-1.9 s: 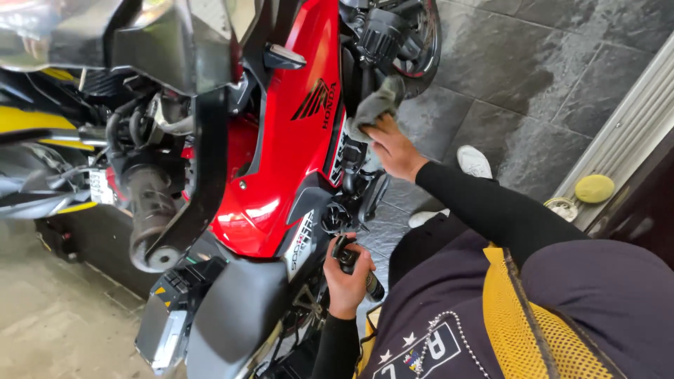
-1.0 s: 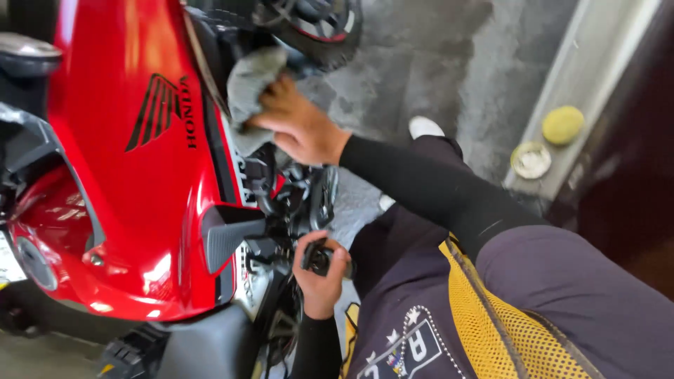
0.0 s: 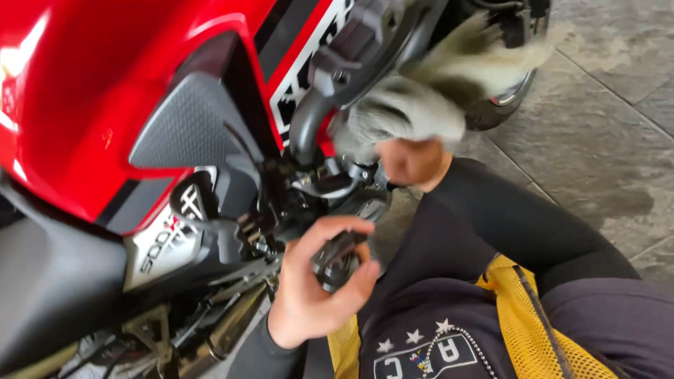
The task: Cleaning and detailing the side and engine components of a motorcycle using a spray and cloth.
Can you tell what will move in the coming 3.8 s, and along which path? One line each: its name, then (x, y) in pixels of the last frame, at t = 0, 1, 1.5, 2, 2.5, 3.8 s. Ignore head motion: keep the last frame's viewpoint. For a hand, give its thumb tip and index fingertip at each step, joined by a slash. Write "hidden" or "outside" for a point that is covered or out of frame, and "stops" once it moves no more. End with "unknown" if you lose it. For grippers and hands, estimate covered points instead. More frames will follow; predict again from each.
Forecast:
grey-green microfiber cloth: (427, 97) (441, 103) (441, 88) (449, 73) (386, 182) (380, 176)
black spray bottle: (337, 261) (360, 270) (387, 260) (379, 263) (357, 286) (317, 295)
left hand: (373, 267)/(369, 230) (382, 252)/(362, 230) (405, 245)/(392, 222) (397, 252)/(384, 230) (376, 273)/(361, 254) (335, 289)/(321, 270)
right hand: (399, 124)/(384, 102) (416, 153)/(409, 161) (392, 160)/(368, 129) (424, 127)/(421, 105) (357, 201)/(344, 192) (388, 197)/(386, 168)

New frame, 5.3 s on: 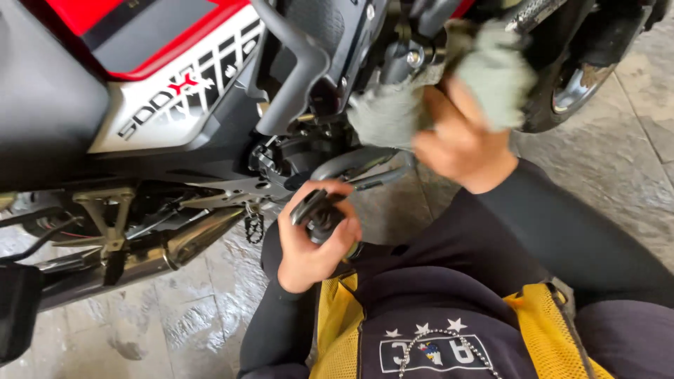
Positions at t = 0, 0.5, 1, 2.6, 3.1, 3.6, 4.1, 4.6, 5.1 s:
grey-green microfiber cloth: (442, 93) (422, 75) (434, 62) hidden hidden (452, 87) (595, 112) (435, 114) (441, 149)
black spray bottle: (321, 219) (330, 236) (334, 234) (321, 364) (306, 367) (223, 298) (394, 212) (406, 201) (381, 219)
left hand: (350, 219)/(347, 188) (360, 239)/(359, 209) (359, 238)/(356, 208) (299, 369)/outside (283, 360)/outside (227, 324)/(238, 337) (411, 221)/(419, 194) (425, 198)/(425, 170) (401, 212)/(395, 186)
right hand: (420, 123)/(433, 116) (429, 95)/(433, 62) (459, 50)/(526, 4) unknown

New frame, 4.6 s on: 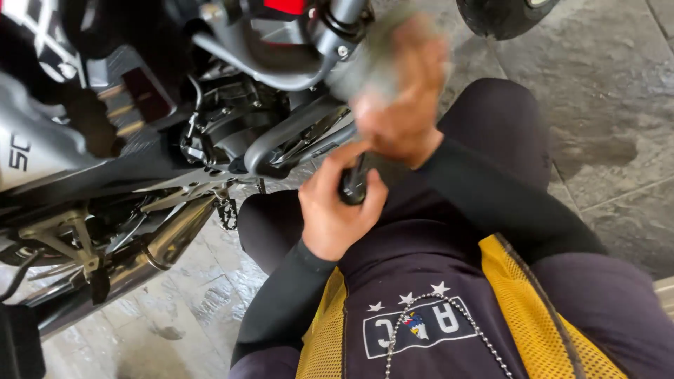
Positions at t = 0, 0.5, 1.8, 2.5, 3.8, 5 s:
grey-green microfiber cloth: (374, 63) (392, 103) (395, 64) (415, 26) (381, 49) (359, 47)
black spray bottle: (354, 182) (330, 207) (323, 209) (324, 206) (309, 203) (315, 208)
left hand: (377, 172)/(366, 143) (353, 193)/(337, 168) (347, 201)/(334, 177) (351, 200)/(337, 174) (337, 202)/(323, 173) (345, 200)/(331, 171)
right hand: (395, 101)/(389, 90) (378, 119)/(399, 86) (395, 120)/(403, 117) (409, 83)/(375, 60) (385, 48)/outside (395, 42)/outside

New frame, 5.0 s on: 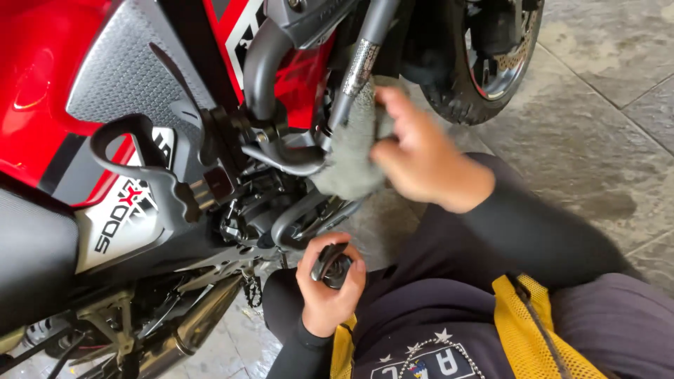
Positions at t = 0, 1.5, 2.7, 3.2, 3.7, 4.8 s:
grey-green microfiber cloth: (356, 147) outside (377, 76) (382, 52) hidden (365, 112)
black spray bottle: (334, 266) (378, 222) (341, 239) (338, 231) (334, 238) (324, 252)
left hand: (358, 259)/(344, 235) (390, 205)/(383, 183) (360, 226)/(347, 206) (363, 226)/(350, 206) (359, 234)/(348, 211) (350, 242)/(335, 220)
right hand: (380, 142)/(365, 95) (387, 25)/outside (371, 79)/(353, 42) (386, 31)/(377, 7) (399, 4)/(393, 2) (386, 114)/(382, 114)

